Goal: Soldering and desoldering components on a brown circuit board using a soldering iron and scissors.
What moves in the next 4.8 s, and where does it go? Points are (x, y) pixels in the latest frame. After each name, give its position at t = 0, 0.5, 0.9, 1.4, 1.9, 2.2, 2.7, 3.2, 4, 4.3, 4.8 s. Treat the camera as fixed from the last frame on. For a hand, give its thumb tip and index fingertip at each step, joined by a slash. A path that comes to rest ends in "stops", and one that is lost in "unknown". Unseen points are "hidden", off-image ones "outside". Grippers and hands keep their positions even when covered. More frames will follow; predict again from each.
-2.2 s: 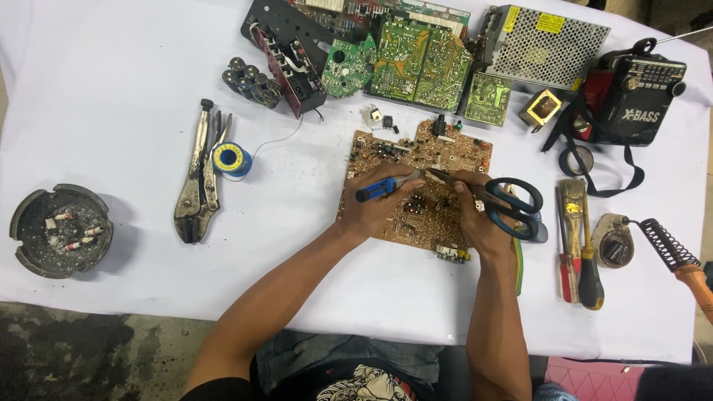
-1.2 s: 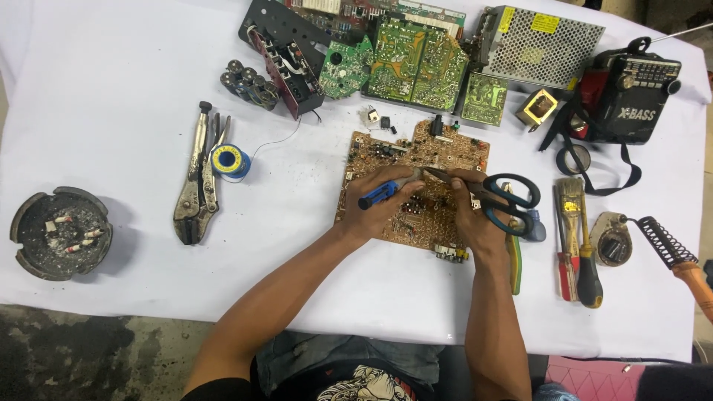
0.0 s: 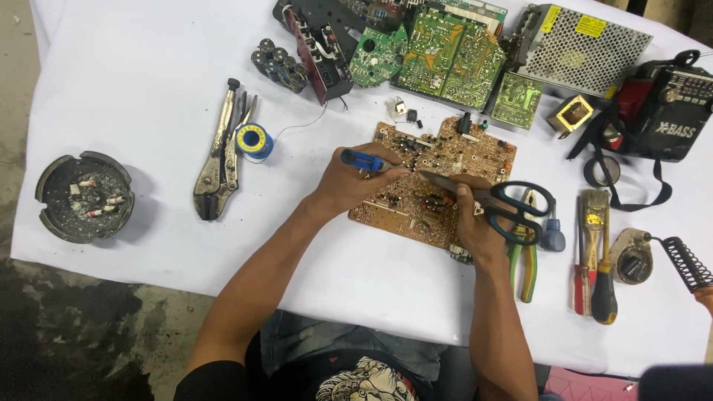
blue and silver desoldering pump: (377, 164) (374, 162) (375, 169) (373, 171) (379, 170) (389, 163) stops
black-handled scissors: (488, 197) (485, 196) (487, 192) (483, 191) (486, 191) (482, 189) (480, 190) (478, 189) (483, 189) (482, 189) (474, 186)
left hand: (405, 171)/(401, 159) (403, 164)/(397, 155) (406, 171)/(399, 161) (406, 168)/(402, 157) (411, 170)/(406, 158) (416, 165)/(408, 156) stops
right hand: (463, 184)/(453, 177) (461, 182)/(450, 176) (464, 180)/(451, 177) (458, 178)/(449, 177) (464, 176)/(454, 171) (461, 173)/(452, 167) (457, 174)/(450, 168) (456, 175)/(447, 167) (462, 172)/(455, 164) (461, 170)/(453, 162) (451, 170)/(445, 160)

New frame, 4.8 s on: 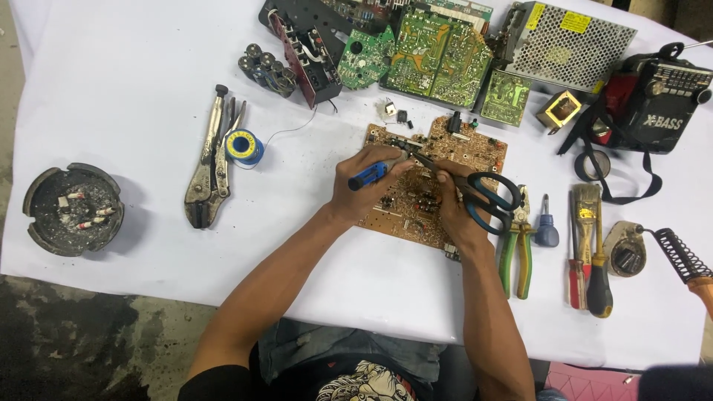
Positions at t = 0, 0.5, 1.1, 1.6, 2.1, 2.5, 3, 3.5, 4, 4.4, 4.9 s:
blue and silver desoldering pump: (380, 169) (382, 170) (377, 169) (372, 171) (366, 165) (369, 166) (365, 170) (366, 170) (372, 175) (373, 177) (376, 180)
black-handled scissors: (466, 185) (471, 186) (471, 186) (489, 181) (486, 180) (486, 175) (489, 178) (488, 182) (484, 188) (488, 190) (465, 193)
left hand: (411, 165)/(401, 155) (412, 166)/(402, 156) (403, 161)/(398, 155) (402, 163)/(393, 155) (396, 159)/(387, 150) (400, 160)/(392, 152) (396, 160)/(387, 154) (394, 160)/(388, 155) (403, 169)/(391, 164) stops
right hand: (442, 170)/(437, 160) (447, 171)/(441, 163) (453, 170)/(447, 161) (483, 181)/(477, 178) (475, 166)/(466, 161) (477, 161)/(467, 157) (483, 163)/(472, 159) (482, 165)/(471, 159) (478, 164)/(464, 163) (475, 169)/(466, 170) (444, 176)/(438, 169)

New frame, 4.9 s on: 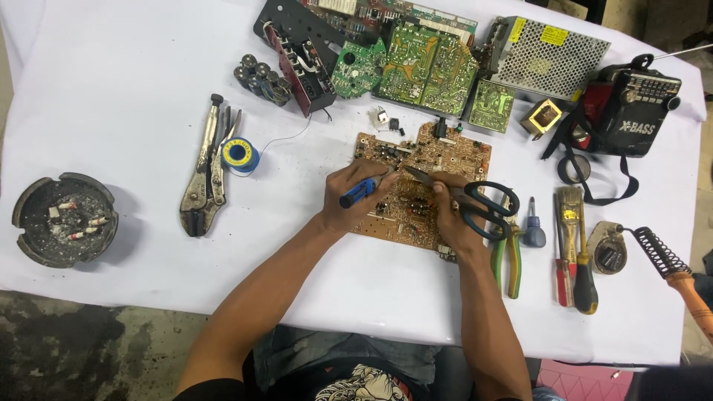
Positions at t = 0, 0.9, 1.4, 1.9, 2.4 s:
blue and silver desoldering pump: (371, 185) (304, 193) (284, 197) stops
black-handled scissors: (460, 195) (591, 272) (564, 273) (558, 269) (558, 269)
left hand: (398, 177)/(387, 175) (322, 182)/(323, 176) (289, 186)/(302, 183) (270, 192)/(301, 178) (359, 209)/(352, 179)
right hand: (436, 181)/(430, 174) (562, 248)/(554, 233) (576, 258)/(549, 232) (577, 255)/(549, 236) (529, 235)/(528, 213)

